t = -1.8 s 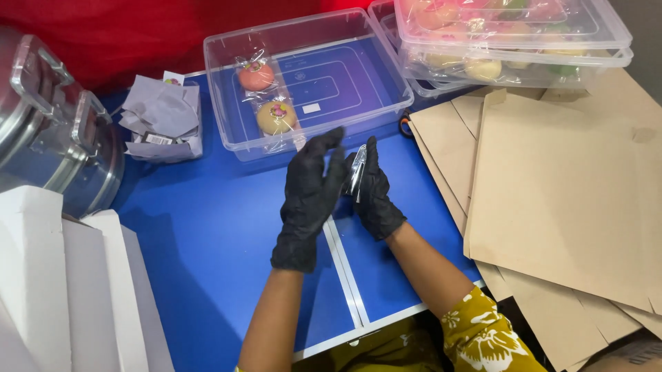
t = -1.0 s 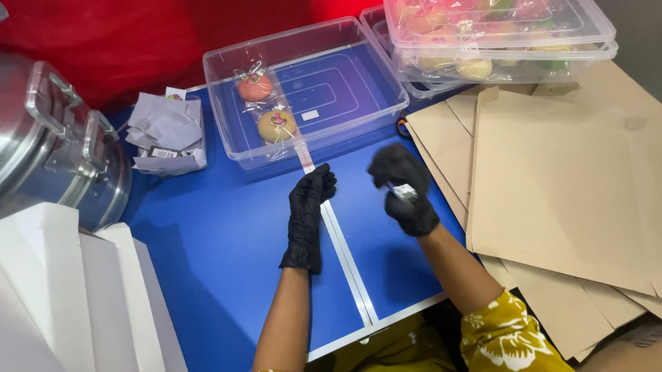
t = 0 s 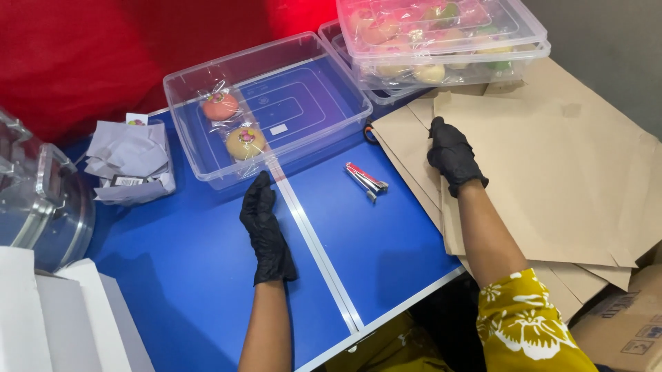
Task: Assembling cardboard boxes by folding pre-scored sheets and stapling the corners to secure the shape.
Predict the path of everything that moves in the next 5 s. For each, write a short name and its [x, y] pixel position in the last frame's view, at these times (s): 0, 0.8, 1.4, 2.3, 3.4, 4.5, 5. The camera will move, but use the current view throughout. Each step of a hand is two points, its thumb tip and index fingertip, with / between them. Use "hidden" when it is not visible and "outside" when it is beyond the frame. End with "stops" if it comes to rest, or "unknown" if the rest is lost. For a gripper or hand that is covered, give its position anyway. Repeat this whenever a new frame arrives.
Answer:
small metal stapler: [366, 181] [366, 181] [358, 155] [260, 205] [270, 175] [264, 178] [262, 176]
brown pre-scored cardboard sheet: [538, 178] [295, 283] [312, 288] [330, 257] [327, 257] [311, 250] [312, 249]
left hand: [265, 188]/[262, 175] [186, 220]/[184, 202] [215, 210]/[216, 203] [218, 200]/[218, 192] [248, 204]/[243, 197] stops
right hand: [432, 153]/[434, 126] [337, 143]/[326, 141] [343, 149]/[344, 152] [257, 209]/[259, 196] [260, 182]/[260, 173] [255, 194]/[253, 180] [256, 191]/[252, 172]

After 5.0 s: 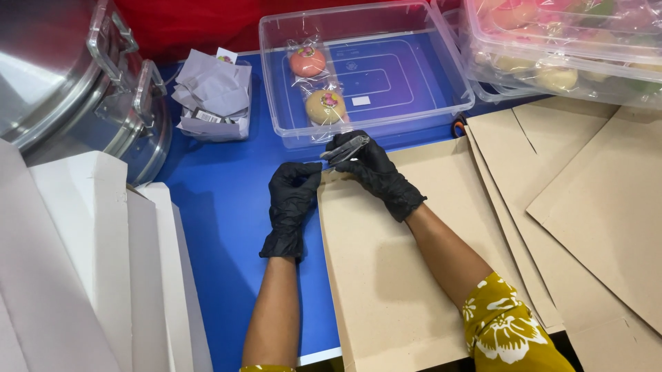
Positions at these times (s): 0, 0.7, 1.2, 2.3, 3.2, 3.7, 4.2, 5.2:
small metal stapler: [344, 150] [336, 158] [332, 160] [327, 167] [326, 166] [331, 163] [367, 132] [426, 132]
brown pre-scored cardboard sheet: [426, 258] [427, 260] [427, 259] [424, 263] [425, 259] [426, 263] [417, 260] [379, 259]
left hand: [322, 173]/[317, 167] [323, 173]/[317, 166] [334, 175]/[328, 154] [324, 178]/[323, 164] [324, 183]/[324, 170] [316, 185]/[313, 176] [316, 183]/[317, 169] [336, 163]/[338, 143]
right hand: [333, 163]/[334, 143] [321, 172]/[325, 161] [319, 173]/[321, 158] [314, 178]/[321, 174] [316, 178]/[324, 174] [315, 176]/[324, 174] [369, 126]/[362, 116] [411, 153]/[413, 144]

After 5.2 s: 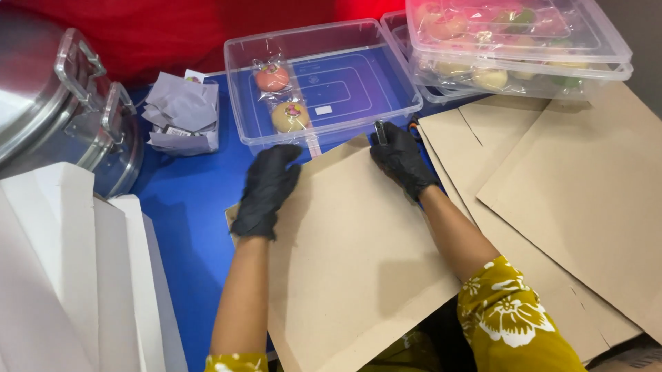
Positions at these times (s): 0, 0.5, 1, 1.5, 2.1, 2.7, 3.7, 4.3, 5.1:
small metal stapler: [381, 133] [349, 168] [350, 171] [370, 153] [359, 156] [401, 144] [374, 152] [370, 150] [363, 153]
brown pre-scored cardboard sheet: [346, 253] [342, 272] [343, 278] [335, 269] [335, 266] [331, 266] [330, 272] stops
left hand: [298, 166]/[299, 148] [339, 161]/[343, 156] [357, 172]/[347, 147] [353, 159]/[352, 147] [348, 165]/[345, 134] [352, 164]/[341, 135] [353, 169]/[350, 166] [352, 174]/[350, 169] [360, 172]/[350, 161]
right hand: [369, 154]/[371, 145] [356, 171]/[351, 159] [345, 182]/[353, 165] [364, 161]/[364, 153] [355, 164]/[359, 148] [390, 124]/[383, 137] [363, 164]/[362, 154] [359, 165]/[360, 160] [353, 163]/[355, 161]

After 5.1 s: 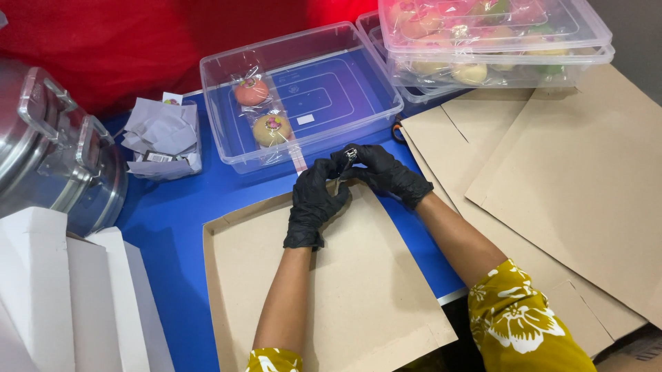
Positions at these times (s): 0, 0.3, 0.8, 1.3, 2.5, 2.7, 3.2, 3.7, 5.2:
small metal stapler: [346, 162] [347, 160] [349, 161] [349, 161] [383, 133] [390, 144] [395, 193] [380, 177] [390, 174]
brown pre-scored cardboard sheet: [323, 287] [324, 287] [326, 288] [328, 287] [333, 286] [334, 285] [318, 284] [336, 283] [343, 294]
left hand: [346, 182]/[335, 171] [353, 175]/[333, 154] [351, 177]/[335, 152] [353, 179]/[341, 160] [340, 185]/[345, 151] [346, 184]/[349, 153] [323, 182]/[326, 154] [297, 175]/[300, 139] [291, 215]/[300, 198]
right hand: [336, 175]/[337, 172] [335, 173]/[336, 169] [334, 173]/[335, 171] [337, 173]/[340, 170] [374, 127]/[371, 120] [378, 139]/[383, 130] [374, 215]/[384, 204] [380, 204]/[382, 184] [385, 187]/[395, 171]

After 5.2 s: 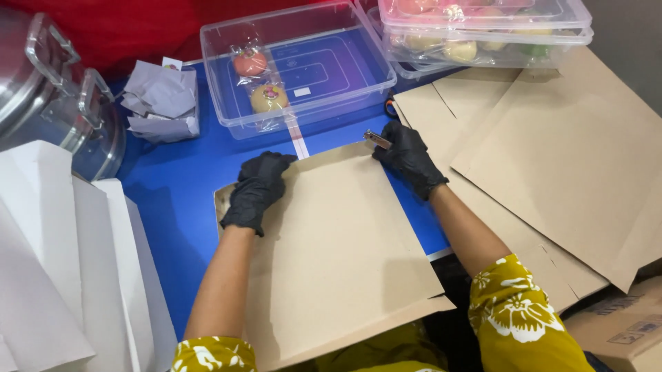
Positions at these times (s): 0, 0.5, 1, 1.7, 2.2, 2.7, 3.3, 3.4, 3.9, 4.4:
small metal stapler: [378, 141] [372, 137] [362, 145] [317, 152] [274, 167] [283, 169] [288, 201] [285, 198] [284, 209] [314, 231]
brown pre-scored cardboard sheet: [329, 253] [326, 251] [321, 255] [318, 264] [351, 217] [366, 226] [369, 228] [367, 224] [366, 225] [369, 219]
left hand: [282, 178]/[291, 163] [343, 151]/[347, 140] [342, 151]/[351, 141] [305, 136]/[304, 127] [263, 177]/[259, 166] [275, 167]/[269, 163] [273, 168]/[268, 164] [271, 167]/[265, 163] [271, 162]/[264, 161] [263, 162]/[261, 159]
right hand: [373, 153]/[383, 138] [358, 156]/[373, 138] [356, 154]/[366, 144] [325, 163]/[323, 145] [288, 165]/[266, 144] [288, 176]/[284, 154] [305, 198]/[286, 182] [299, 198]/[283, 182] [281, 240]/[284, 223] [310, 236]/[306, 229]

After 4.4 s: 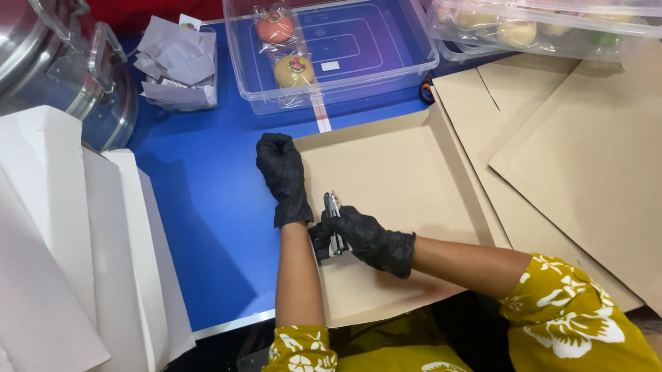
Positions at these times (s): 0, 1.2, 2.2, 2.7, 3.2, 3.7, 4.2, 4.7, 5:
small metal stapler: [334, 222] [298, 154] [333, 114] [310, 126] [301, 122] [302, 121] [301, 124] stops
left hand: [285, 143]/[283, 140] [292, 145]/[281, 136] [290, 143]/[269, 128] [288, 143]/[274, 129] [290, 144]/[277, 131] [292, 147]/[280, 128] [306, 144]/[290, 117] [304, 140]/[291, 123] [301, 141]/[289, 126]
right hand: [330, 227]/[326, 219] [308, 154]/[307, 143] [317, 132]/[317, 107] [297, 145]/[293, 120] [289, 139]/[294, 133] stops

